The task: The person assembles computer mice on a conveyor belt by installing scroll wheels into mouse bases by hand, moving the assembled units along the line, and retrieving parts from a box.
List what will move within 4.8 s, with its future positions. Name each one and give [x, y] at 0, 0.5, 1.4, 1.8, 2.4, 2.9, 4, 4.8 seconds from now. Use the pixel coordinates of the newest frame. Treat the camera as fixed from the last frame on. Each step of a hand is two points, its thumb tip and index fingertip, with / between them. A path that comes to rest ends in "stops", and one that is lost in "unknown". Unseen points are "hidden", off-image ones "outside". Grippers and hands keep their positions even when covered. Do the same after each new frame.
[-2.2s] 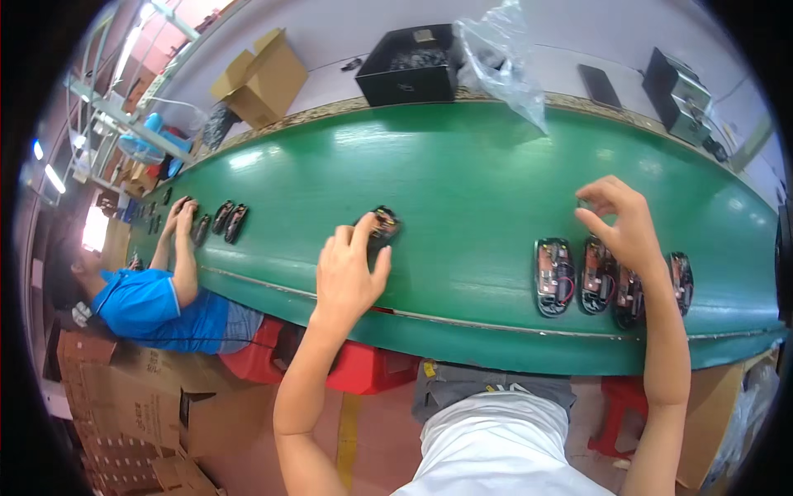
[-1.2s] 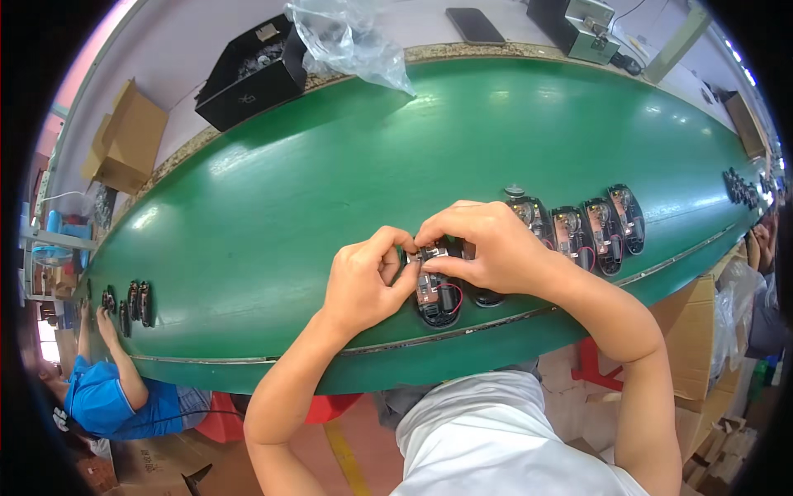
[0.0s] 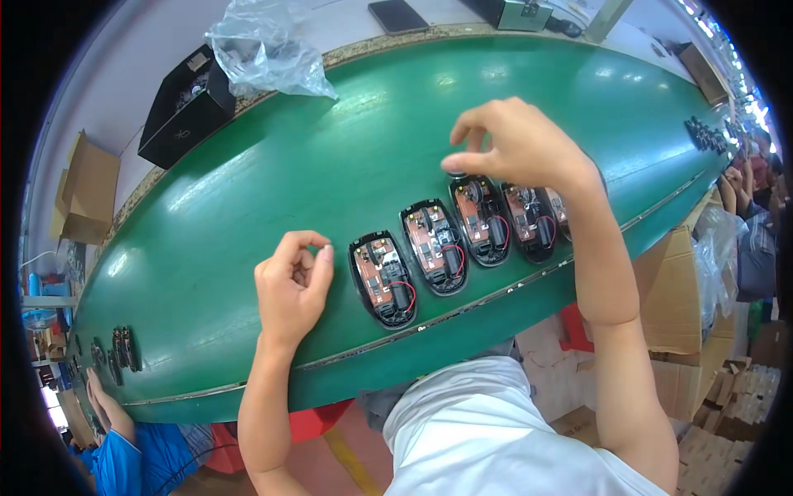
black mouse base with circuit board: [384, 280] [384, 280] [384, 280] [384, 280] [384, 280] [384, 280] [384, 280] [430, 236]
black mouse base with circuit board: [130, 348] [135, 346] [332, 263] [338, 267] [367, 285] [366, 290] [371, 294] [364, 272]
gray scroll wheel: [456, 169] [448, 135] [380, 187] [352, 223] [355, 243] [350, 264] [349, 269] hidden
left hand: [327, 251]/[323, 248] [146, 310]/[125, 302] [314, 251]/[307, 241] [326, 252]/[322, 235] [346, 272]/[334, 260] [346, 274]/[335, 260] [347, 275]/[340, 264] [177, 290]/[175, 282]
right hand: [452, 157]/[458, 137] [449, 150]/[445, 135] [390, 202]/[374, 178] [361, 238]/[345, 211] [364, 258]/[340, 226] [357, 277]/[350, 252] [366, 272]/[353, 255] [367, 310]/[336, 264]

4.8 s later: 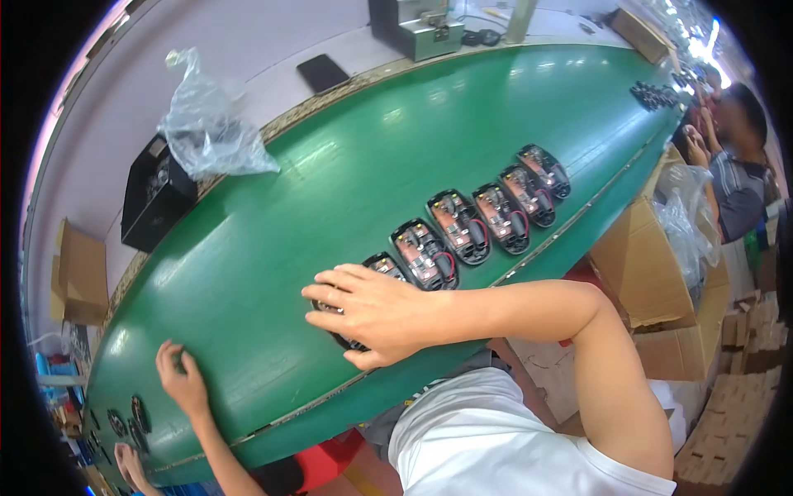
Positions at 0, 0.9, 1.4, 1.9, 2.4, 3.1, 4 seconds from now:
black mouse base with circuit board: [389, 275] [387, 296] stops
black mouse base with circuit board: [341, 317] [409, 267] stops
bunch of gray scroll wheels: [163, 174] [163, 174] [163, 174] [159, 191] [146, 211] [137, 223] [135, 206]
left hand: [181, 356]/[178, 349] [185, 298]/[173, 298] [210, 291]/[193, 282] [217, 296]/[192, 282] [194, 195]/[141, 218] stops
right hand: [351, 350]/[316, 314] [202, 251]/[189, 230] [172, 164]/[193, 139] [165, 200]/[169, 176] [163, 206]/[173, 202] [155, 212]/[168, 214] [155, 186]/[156, 186]

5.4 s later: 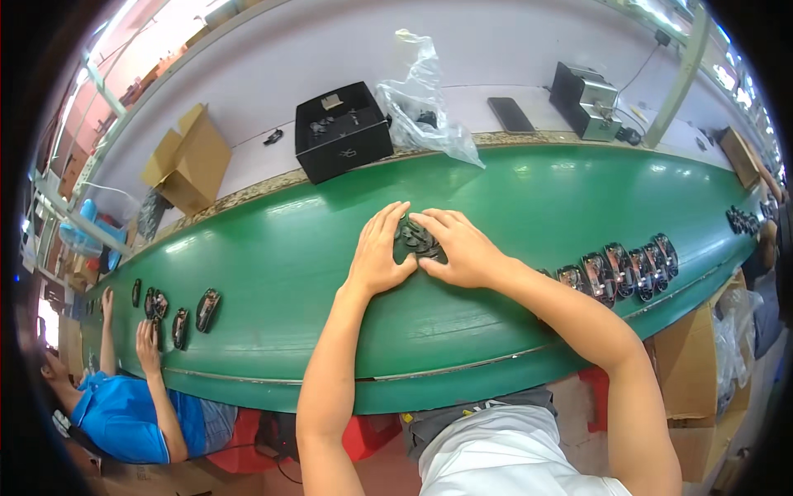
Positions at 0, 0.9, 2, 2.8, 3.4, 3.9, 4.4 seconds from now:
black mouse base with circuit board: [207, 310] [207, 310] [207, 310] [207, 310] [207, 310] [207, 310] [263, 306]
bunch of gray scroll wheels: [419, 238] [479, 239] [412, 252] [380, 260] [390, 252] [396, 259] [396, 259]
left hand: [412, 255]/[405, 203] [499, 260]/[481, 205] [442, 259]/[428, 240] [419, 263]/[411, 248] [416, 258]/[405, 239] [310, 229]/[298, 217] [262, 308]/[248, 301]
right hand: [424, 263]/[414, 218] [490, 266]/[479, 215] [476, 324]/[453, 280] [471, 335]/[447, 302] [473, 330]/[450, 298] [474, 333]/[456, 301] [457, 301]/[450, 277]

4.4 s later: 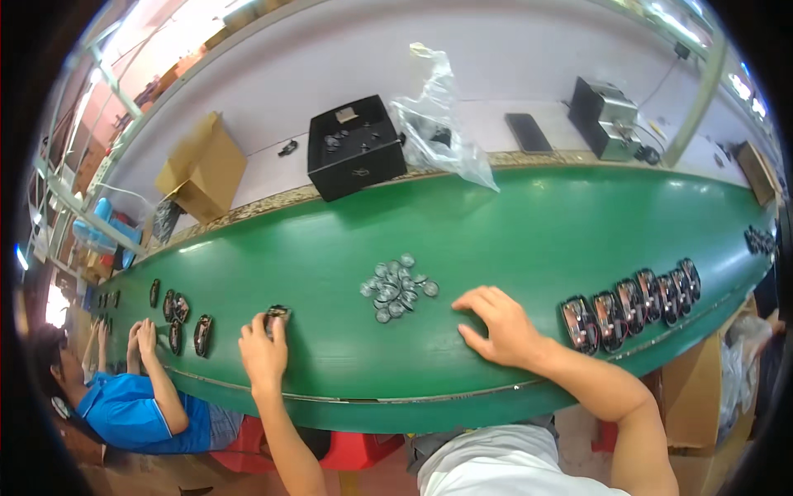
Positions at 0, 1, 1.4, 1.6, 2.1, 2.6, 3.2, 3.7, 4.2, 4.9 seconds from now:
black mouse base with circuit board: [275, 322] [472, 349] [472, 338] [469, 341] [479, 341] [478, 345] [483, 337] [522, 321] [560, 304] [560, 304]
black mouse base with circuit board: [203, 335] [203, 335] [203, 335] [203, 335] [203, 335] [203, 335] [203, 335] [236, 331] [418, 351] [467, 354]
gray scroll wheel: hidden [457, 274] [463, 291] [466, 299] [473, 320] [472, 325] hidden hidden hidden hidden
gray scroll wheel: hidden hidden hidden hidden hidden hidden hidden hidden [445, 303] [485, 303]
left hand: [274, 323]/[260, 315] [450, 331]/[457, 312] [451, 319]/[451, 311] [444, 326]/[448, 314] [466, 327]/[464, 316] [465, 331]/[463, 322] [305, 249]/[305, 244] [249, 333]/[232, 323] [375, 338]/[373, 316] [455, 342]/[451, 333]
right hand: [465, 331]/[459, 307] [452, 285]/[456, 267] [477, 292]/[474, 284] [476, 297]/[467, 279] [483, 334]/[479, 315] [482, 336]/[478, 321] [481, 350]/[480, 332] [495, 314]/[493, 297] [450, 312]/[445, 296] [484, 315]/[483, 299]

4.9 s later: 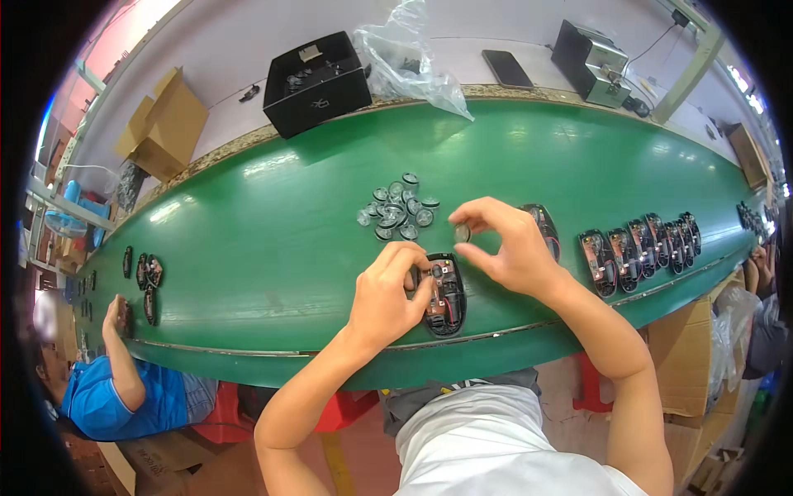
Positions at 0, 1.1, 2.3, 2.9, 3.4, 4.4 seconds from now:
black mouse base with circuit board: [442, 294] [462, 302] [476, 300] [519, 274] stops
black mouse base with circuit board: [155, 272] [155, 272] [155, 272] [155, 272] [164, 275] [412, 314]
gray scroll wheel: [462, 233] hidden [465, 278] hidden hidden hidden
gray scroll wheel: hidden hidden hidden [455, 239] [464, 236] [446, 271]
left hand: [428, 280]/[423, 269] [458, 284]/[458, 266] [455, 288]/[454, 275] [199, 278]/[180, 279] [196, 263]/[181, 263] [407, 301]/[405, 280]
right hand: [461, 247]/[460, 228] [468, 283]/[457, 263] [467, 290]/[463, 265] [451, 250]/[451, 234] [473, 248]/[463, 233] [455, 288]/[443, 261]

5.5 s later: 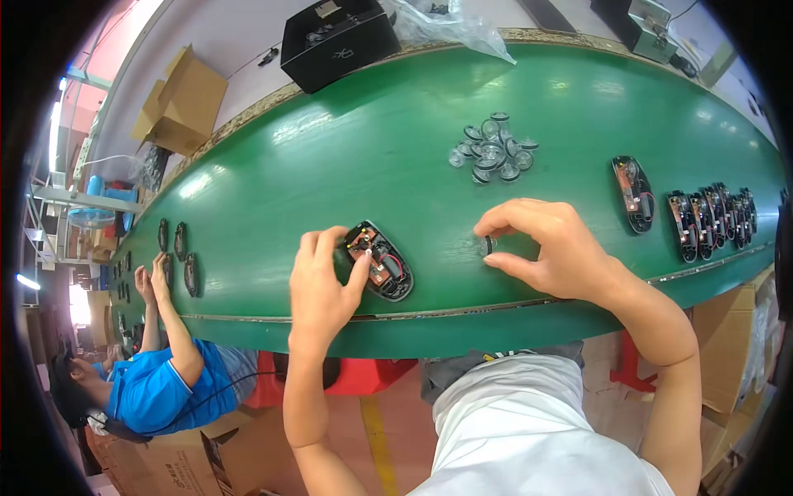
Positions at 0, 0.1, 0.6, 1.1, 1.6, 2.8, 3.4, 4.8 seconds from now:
black mouse base with circuit board: [379, 260] [389, 264] [481, 271] [481, 268] [492, 266] stops
black mouse base with circuit board: [192, 274] [192, 274] [192, 274] [192, 274] [192, 274] [253, 246] [384, 241] [466, 260]
gray scroll wheel: [484, 246] [481, 244] [462, 246] [460, 242] hidden hidden hidden hidden
gray scroll wheel: hidden hidden [523, 159] [523, 159] [533, 159] [557, 149] [523, 184] [453, 231]
left hand: [346, 252]/[336, 228] [375, 258]/[359, 232] [459, 252]/[451, 239] [460, 254]/[456, 243] [352, 226]/[346, 205] [254, 238]/[237, 227] [385, 240]/[380, 211] [448, 237]/[444, 224]
right hand: [494, 260]/[485, 233] [490, 258]/[484, 232] [476, 257]/[467, 235] [486, 251]/[478, 240] [537, 173]/[545, 160] [562, 165]/[550, 139] [531, 203]/[518, 179] [469, 240]/[467, 229]

